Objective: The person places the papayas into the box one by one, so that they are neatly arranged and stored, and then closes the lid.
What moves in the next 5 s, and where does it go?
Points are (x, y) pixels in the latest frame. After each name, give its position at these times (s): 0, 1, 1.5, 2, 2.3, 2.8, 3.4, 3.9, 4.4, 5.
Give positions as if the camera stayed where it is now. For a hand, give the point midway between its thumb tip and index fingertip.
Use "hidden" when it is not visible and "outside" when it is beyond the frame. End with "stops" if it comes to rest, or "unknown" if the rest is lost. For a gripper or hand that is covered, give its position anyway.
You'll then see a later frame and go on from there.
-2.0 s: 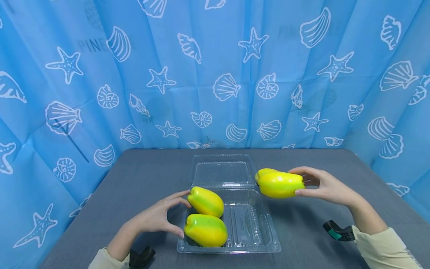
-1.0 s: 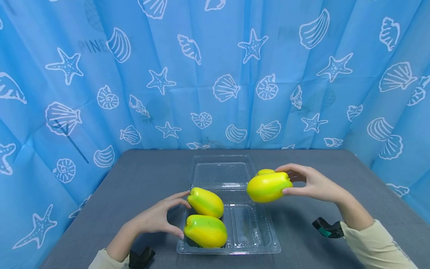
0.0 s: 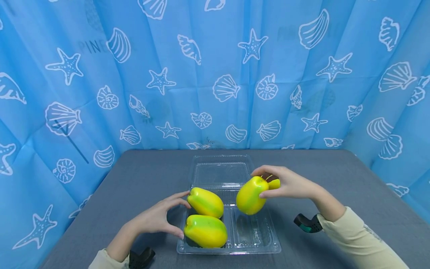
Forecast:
yellow-green papaya: (252, 196) (249, 199) (247, 199) (245, 201) (243, 202) (240, 203) stops
right hand: (260, 186) (252, 190) (245, 192) (240, 194) (238, 195) (232, 196) (230, 196) (229, 197) (234, 191) (261, 178)

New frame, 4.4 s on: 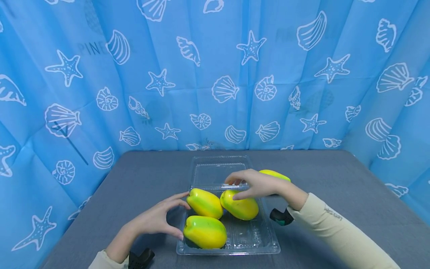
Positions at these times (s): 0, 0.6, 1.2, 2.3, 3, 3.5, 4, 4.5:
right hand: (233, 192) (260, 178) (281, 174) (281, 180) (285, 177) (289, 172) (289, 170) (284, 171)

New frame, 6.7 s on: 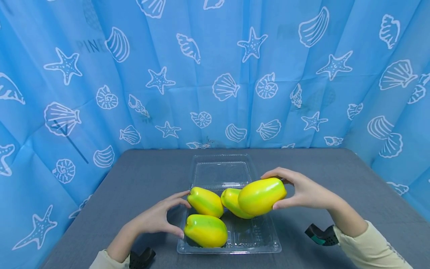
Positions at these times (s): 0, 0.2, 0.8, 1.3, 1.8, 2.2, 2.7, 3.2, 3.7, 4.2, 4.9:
yellow-green papaya: (262, 197) (261, 199) (258, 206) (255, 213) (252, 217) (252, 220) (252, 223) (250, 226) (248, 228) (243, 228) (243, 230)
right hand: (271, 192) (270, 194) (264, 200) (258, 205) (256, 209) (254, 213) (251, 215) (248, 219) (242, 222) (240, 221) (239, 225)

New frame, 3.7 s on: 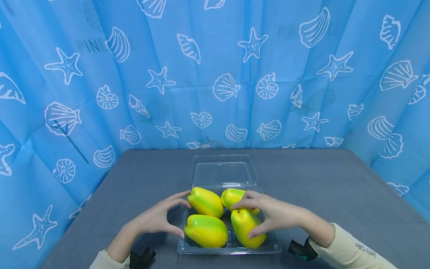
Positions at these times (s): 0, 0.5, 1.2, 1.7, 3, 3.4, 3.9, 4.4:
right hand: (243, 223) (241, 221) (239, 225) (241, 221) (261, 173) stops

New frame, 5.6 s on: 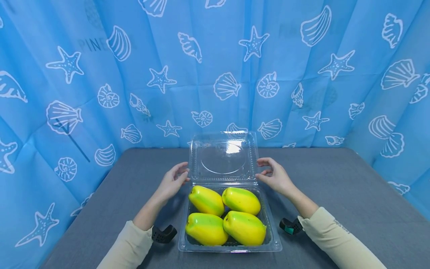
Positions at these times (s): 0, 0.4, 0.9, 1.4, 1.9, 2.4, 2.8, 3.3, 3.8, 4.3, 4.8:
clear plastic box with hinged lid: (227, 197) (227, 196) (227, 195) (227, 196) (228, 196) (228, 197) (228, 198) (228, 200) (228, 203) (229, 207) (229, 211)
left hand: (191, 169) (190, 166) (190, 165) (191, 166) (191, 167) (191, 169) (189, 171) (188, 172) (187, 172) (187, 178) (187, 184)
right hand: (262, 169) (262, 168) (265, 164) (265, 164) (267, 165) (269, 165) (271, 166) (272, 166) (273, 170) (273, 175) (275, 185)

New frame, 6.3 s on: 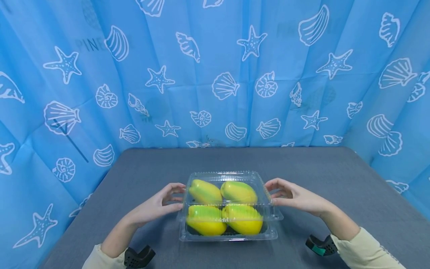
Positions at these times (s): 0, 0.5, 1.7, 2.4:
left hand: (188, 195) (188, 198) (187, 210) (188, 211)
right hand: (272, 194) (271, 197) (274, 207) (271, 208)

